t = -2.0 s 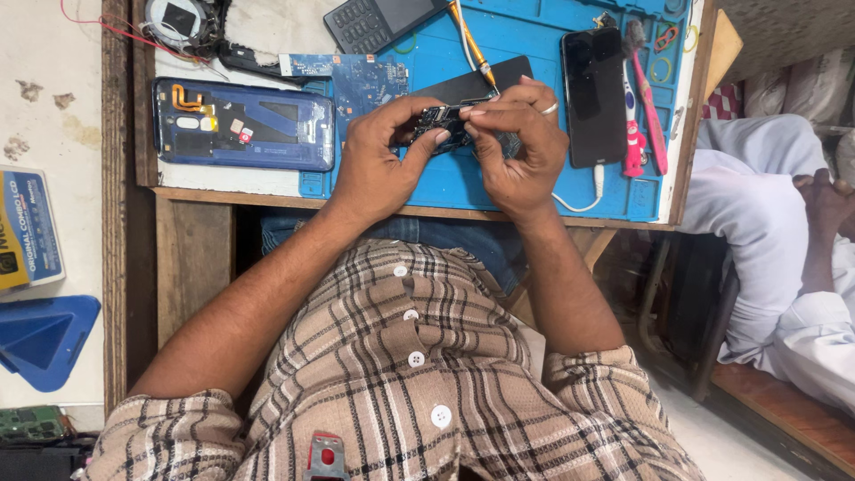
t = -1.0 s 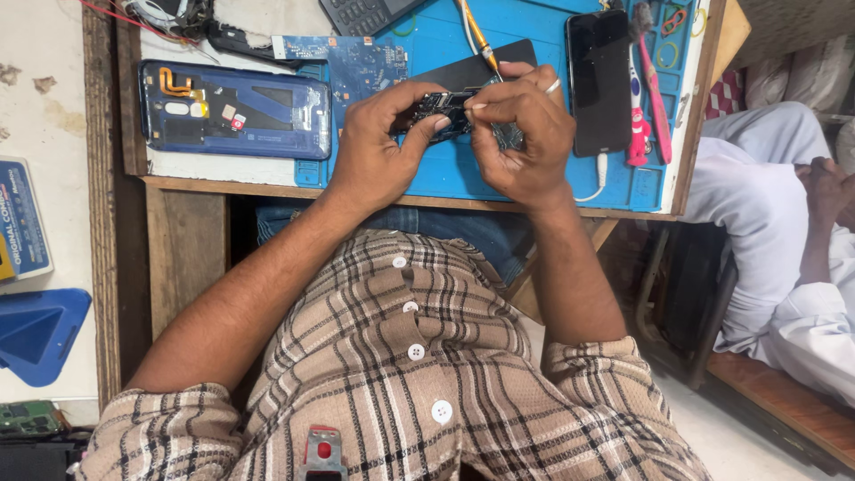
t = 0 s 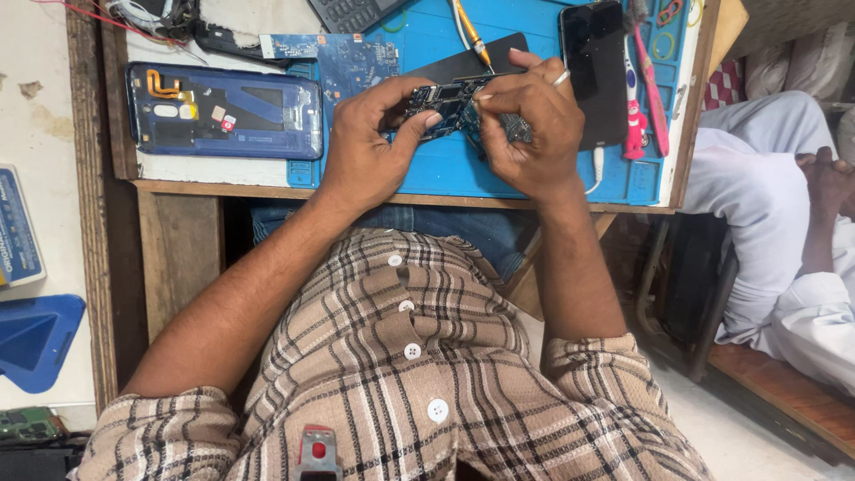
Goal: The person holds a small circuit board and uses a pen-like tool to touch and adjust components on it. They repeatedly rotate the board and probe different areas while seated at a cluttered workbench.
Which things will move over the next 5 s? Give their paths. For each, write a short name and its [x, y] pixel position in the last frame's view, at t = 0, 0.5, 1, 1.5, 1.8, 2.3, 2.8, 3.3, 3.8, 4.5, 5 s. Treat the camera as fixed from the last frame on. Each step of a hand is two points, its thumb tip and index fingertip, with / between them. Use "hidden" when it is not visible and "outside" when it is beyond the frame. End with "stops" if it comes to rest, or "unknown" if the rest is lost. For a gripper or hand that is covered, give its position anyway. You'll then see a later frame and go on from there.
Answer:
right hand: [481, 102]/[488, 106] [483, 101]/[482, 96] [467, 108]/[462, 101] [474, 110]/[460, 103] [480, 112]/[456, 103] [483, 112]/[467, 105] [487, 114]/[473, 101] [488, 110]/[476, 98] [476, 109]/[463, 101] stops

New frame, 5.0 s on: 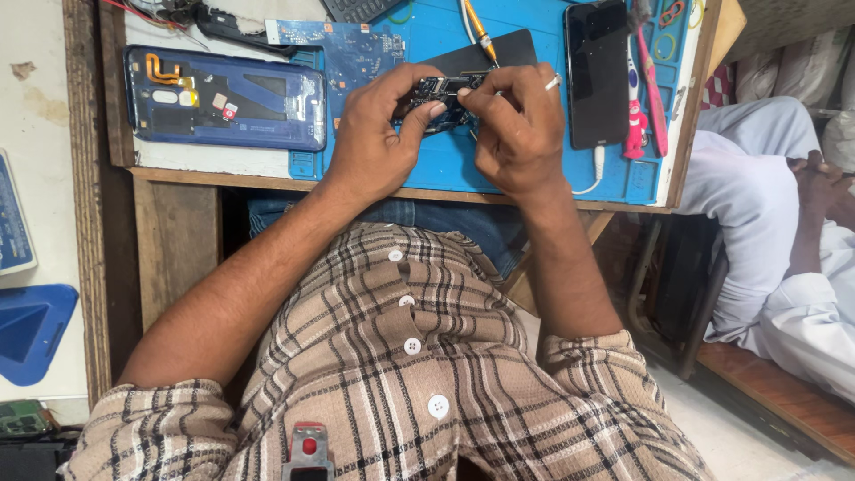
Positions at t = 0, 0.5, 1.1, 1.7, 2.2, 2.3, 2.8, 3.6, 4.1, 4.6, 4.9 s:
left hand: [441, 104]/[441, 83] [440, 103]/[441, 82] [442, 102]/[440, 80] [436, 102]/[433, 80] [439, 102]/[438, 81] [440, 102]/[439, 81] [441, 102]/[439, 80] [439, 102]/[438, 79] [438, 102]/[437, 81] [433, 100]/[428, 80] [420, 88]/[417, 52]
right hand: [485, 105]/[466, 93] [490, 107]/[473, 95] [492, 105]/[476, 93] [498, 104]/[484, 94] [479, 96]/[466, 90] [479, 96]/[466, 90] [479, 98]/[466, 88] [495, 103]/[476, 91] [495, 107]/[477, 91] [496, 103]/[495, 91] [476, 104]/[482, 88]

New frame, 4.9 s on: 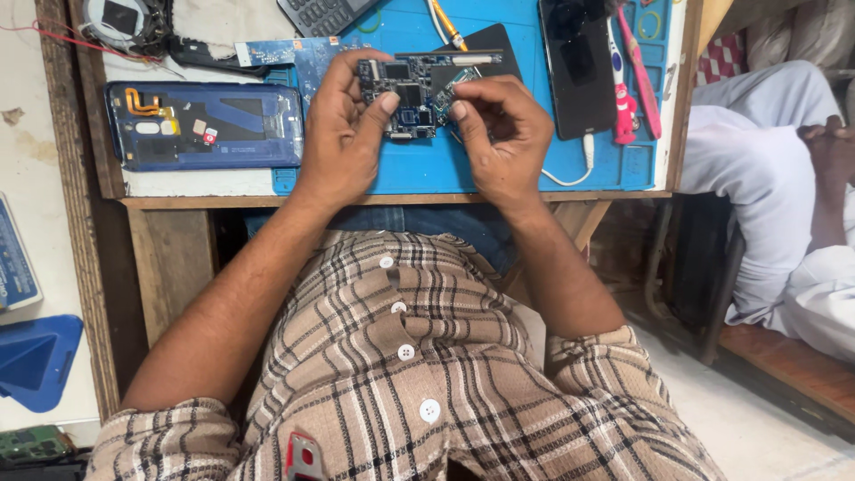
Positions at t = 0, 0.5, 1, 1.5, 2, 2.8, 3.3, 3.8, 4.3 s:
left hand: [397, 95]/[390, 59] [393, 93]/[383, 49] [401, 96]/[379, 54] [397, 100]/[379, 64] [398, 99]/[378, 67] [393, 95]/[377, 46] [395, 97]/[379, 50] stops
right hand: [455, 105]/[459, 89] [459, 96]/[457, 89] [441, 100]/[443, 85] [438, 102]/[434, 95] [438, 110]/[435, 105] [444, 105]/[446, 91] [434, 104]/[436, 88] [429, 101]/[433, 88] [429, 113]/[428, 106]

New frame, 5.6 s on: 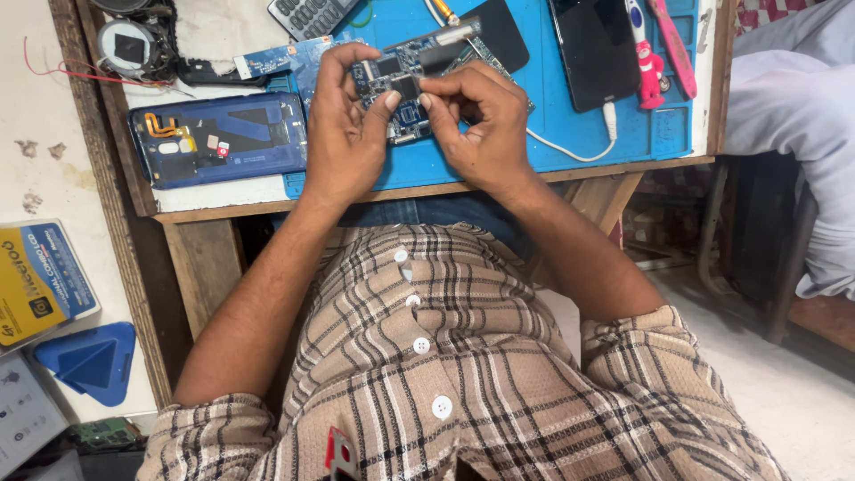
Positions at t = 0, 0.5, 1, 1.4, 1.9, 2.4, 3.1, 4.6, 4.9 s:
dark blue L-shaped circuit board: [402, 90] [397, 84] [397, 83] [399, 83] [406, 87] [407, 89] [407, 87] [391, 82] [383, 81]
left hand: [394, 98]/[376, 54] [390, 89]/[367, 46] [392, 88]/[369, 44] [394, 86]/[370, 44] [397, 93]/[377, 48] [398, 93]/[378, 50] [399, 96]/[381, 52] [384, 85]/[363, 37] [377, 84]/[360, 35]
right hand: [426, 96]/[425, 86] [428, 112]/[425, 102] [433, 103]/[432, 90] [430, 105]/[430, 94] [430, 95]/[431, 82] [429, 97]/[429, 86] [431, 98]/[431, 88] [457, 101]/[464, 86] [457, 102]/[465, 82]

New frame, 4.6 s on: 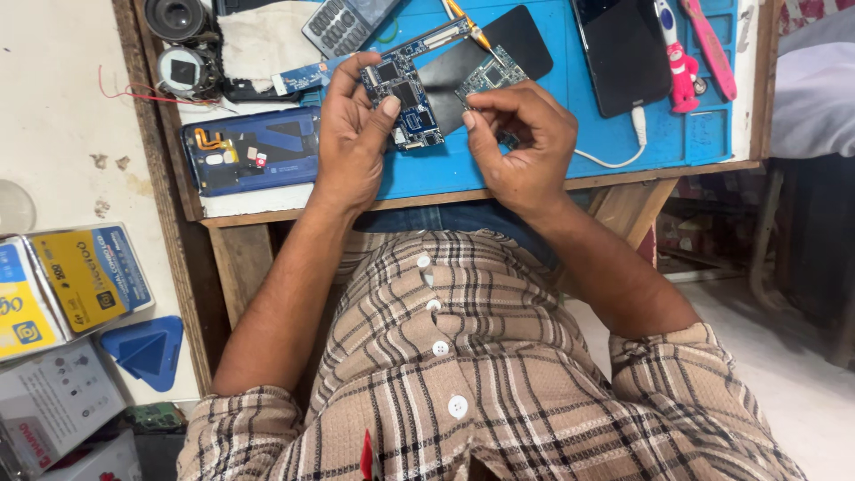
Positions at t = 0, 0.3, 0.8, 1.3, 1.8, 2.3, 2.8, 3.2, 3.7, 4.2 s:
dark blue L-shaped circuit board: [405, 96] [398, 96] [399, 88] [412, 92] [425, 98] [421, 105] [422, 106] [426, 108] [428, 112] [433, 113]
left hand: [397, 99]/[378, 55] [391, 99]/[376, 53] [389, 100]/[371, 53] [399, 101]/[384, 45] [403, 110]/[397, 55] [419, 112]/[409, 66] [421, 119]/[420, 62] [424, 119]/[423, 67] [428, 124]/[427, 77] [429, 127]/[431, 80]
right hand: [467, 113]/[472, 99] [466, 114]/[473, 94] [475, 104]/[477, 79] [485, 95]/[479, 75] [480, 106]/[473, 96] [461, 113]/[455, 105] [462, 109]/[457, 103] [471, 107]/[458, 102] [476, 115]/[463, 106] [475, 118]/[468, 111]

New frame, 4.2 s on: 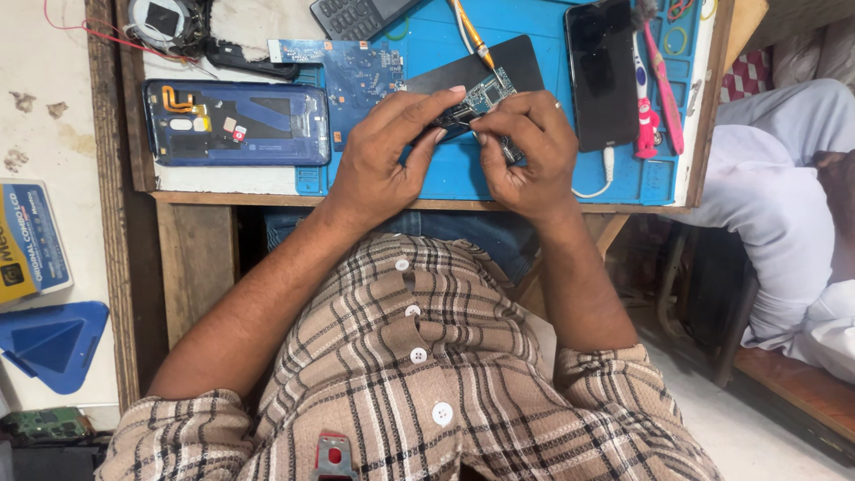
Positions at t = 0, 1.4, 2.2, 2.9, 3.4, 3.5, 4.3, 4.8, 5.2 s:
left hand: [441, 134]/[460, 88] [438, 130]/[451, 85] [433, 124]/[434, 82] [445, 130]/[430, 102] stops
right hand: [484, 131]/[482, 125] [479, 141]/[476, 131] [480, 136]/[484, 122] [469, 144]/[471, 130] [460, 139]/[464, 129] [463, 139]/[464, 131] [480, 144]/[461, 132] [483, 142]/[467, 133] [478, 145]/[468, 135]

